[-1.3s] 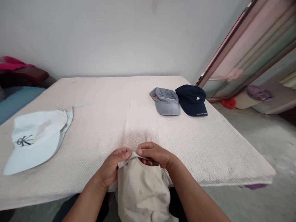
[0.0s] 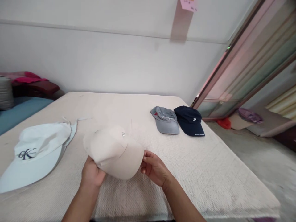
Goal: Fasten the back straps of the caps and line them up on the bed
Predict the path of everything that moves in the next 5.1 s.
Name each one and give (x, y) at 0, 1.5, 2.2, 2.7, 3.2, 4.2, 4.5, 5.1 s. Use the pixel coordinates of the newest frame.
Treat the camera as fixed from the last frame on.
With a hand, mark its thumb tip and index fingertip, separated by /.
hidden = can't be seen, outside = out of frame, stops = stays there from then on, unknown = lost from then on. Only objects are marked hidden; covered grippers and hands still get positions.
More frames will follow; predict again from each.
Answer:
beige baseball cap: (113, 150) (144, 118) stops
white CK logo cap: (36, 152) (36, 152) (36, 152) (35, 152) (64, 159) (135, 177) (124, 192) (137, 197)
left hand: (100, 150)/(101, 142) (92, 155)/(91, 154) (20, 189)/(18, 192) (21, 181)/(9, 189) unknown
right hand: (141, 159)/(139, 157) (143, 138)/(145, 141) (143, 139)/(144, 140) (144, 139)/(144, 140) (140, 141)/(140, 143) (155, 181)/(143, 168) (158, 157)/(147, 156) (153, 148)/(151, 147)

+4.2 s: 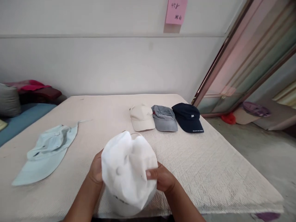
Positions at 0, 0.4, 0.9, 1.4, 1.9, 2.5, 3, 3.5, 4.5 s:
white CK logo cap: (129, 173) (117, 186) (131, 191) (132, 194) (130, 196) (129, 197) (130, 198) (130, 198) (132, 200)
left hand: (114, 149)/(119, 151) (112, 158)/(113, 159) (124, 163)/(127, 156) (125, 158)/(125, 158) (123, 156)/(123, 159) (123, 157)/(123, 159) (126, 158)/(125, 158) (126, 159)/(125, 160) (131, 165)/(131, 162)
right hand: (146, 175)/(136, 164) (149, 153)/(140, 152) (146, 145)/(145, 145) (139, 152)/(141, 158) (139, 150)/(144, 155) (134, 154)/(139, 160) (132, 157)/(135, 162) (132, 160)/(134, 165) (131, 160)/(132, 160)

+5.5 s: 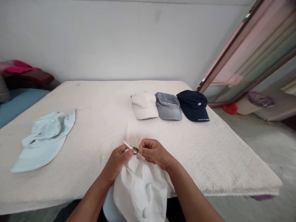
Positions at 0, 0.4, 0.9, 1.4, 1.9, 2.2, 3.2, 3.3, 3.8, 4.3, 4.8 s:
white CK logo cap: (139, 189) (139, 189) (143, 164) (146, 146) (222, 140) (208, 144) stops
pale blue polo cap: (44, 139) (44, 139) (44, 139) (44, 139) (44, 139) (44, 139) (10, 143) (9, 141) (70, 155) hidden hidden
left hand: (133, 150)/(134, 152) (133, 150)/(127, 158) unknown

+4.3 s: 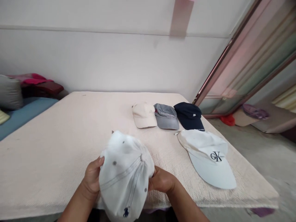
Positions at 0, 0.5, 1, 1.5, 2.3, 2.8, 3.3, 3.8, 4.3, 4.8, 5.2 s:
pale blue polo cap: (126, 175) (133, 178) (125, 179) (122, 178) (127, 185) (128, 186) (128, 188) (131, 190) stops
left hand: (109, 157)/(111, 157) (121, 164)/(128, 162) (120, 153)/(123, 147) (120, 151)/(122, 147) (128, 156)/(132, 154) (128, 160)/(129, 162) (129, 161)/(132, 161) (133, 164)/(136, 162) (133, 164)/(136, 161) (133, 164)/(136, 163) (134, 164)/(136, 167)
right hand: (147, 188)/(139, 179) (149, 158)/(147, 155) (151, 143)/(149, 143) (152, 142)/(150, 147) (154, 147)/(152, 146) (144, 154)/(147, 161) (144, 155)/(146, 163) (142, 160)/(140, 164) (142, 159)/(143, 164) (140, 158)/(141, 165) (141, 162)/(143, 167)

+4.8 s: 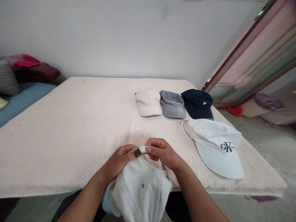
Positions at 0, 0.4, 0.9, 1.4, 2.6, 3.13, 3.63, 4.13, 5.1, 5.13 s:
pale blue polo cap: (141, 188) (140, 189) (141, 191) (141, 191) (140, 193) (139, 190) (142, 196) (141, 197) (149, 167) (153, 166)
left hand: (138, 153)/(141, 152) (139, 153)/(141, 156) (140, 155)/(141, 161) (141, 154)/(140, 160) (141, 157)/(145, 160) (137, 156)/(140, 153) (144, 166)/(147, 163) (142, 160)/(142, 167) (128, 129)/(137, 131) (130, 129)/(139, 132)
right hand: (146, 148)/(146, 154) (146, 151)/(148, 156) (145, 154)/(147, 158) (144, 150)/(147, 155) (144, 155)/(141, 152) (146, 152)/(145, 153) (144, 159)/(142, 155) (138, 162)/(140, 159) (166, 143)/(164, 140) (168, 140)/(166, 137)

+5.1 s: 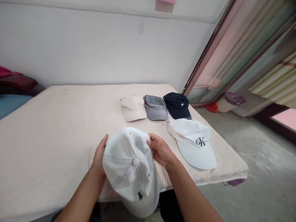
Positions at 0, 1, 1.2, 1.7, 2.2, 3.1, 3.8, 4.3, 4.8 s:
pale blue polo cap: (132, 170) (151, 149) stops
left hand: (112, 137)/(121, 138) (132, 145)/(132, 141) (125, 144)/(126, 146) (109, 150)/(106, 161) (95, 152)/(93, 162) (99, 151)/(82, 131) (96, 158)/(68, 136) (104, 152)/(101, 141) (111, 148)/(110, 157)

